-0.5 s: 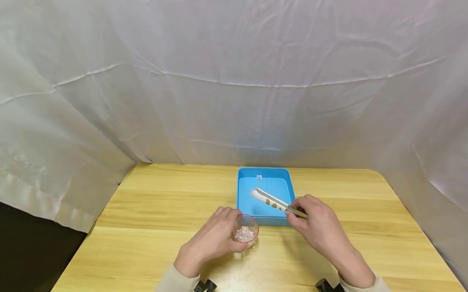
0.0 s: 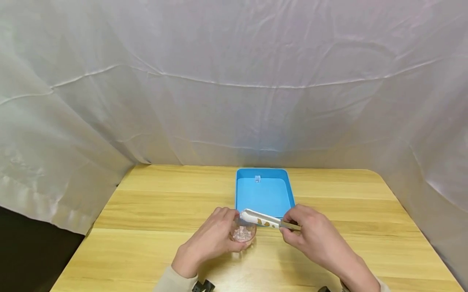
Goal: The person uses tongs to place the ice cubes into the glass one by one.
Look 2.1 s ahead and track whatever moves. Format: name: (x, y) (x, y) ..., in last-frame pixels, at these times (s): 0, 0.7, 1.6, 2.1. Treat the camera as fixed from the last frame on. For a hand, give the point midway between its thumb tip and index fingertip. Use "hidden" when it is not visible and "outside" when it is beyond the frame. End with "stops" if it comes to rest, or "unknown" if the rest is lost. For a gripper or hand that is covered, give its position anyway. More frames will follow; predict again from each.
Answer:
white and metal tongs: (266, 220) (269, 219) (280, 182) (275, 176)
right hand: (285, 229) (285, 227) (293, 193) (286, 186)

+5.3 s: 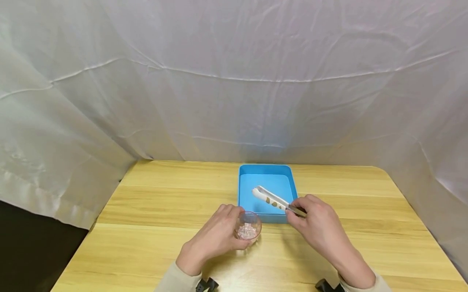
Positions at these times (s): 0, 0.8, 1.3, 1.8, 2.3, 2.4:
white and metal tongs: (276, 200) (272, 216) (270, 220) (269, 220) (283, 199) (289, 191)
clear ice cube: (257, 191) (251, 211) (249, 215) hidden hidden hidden
right hand: (290, 211) (288, 227) (286, 229) (286, 228) (298, 210) (305, 204)

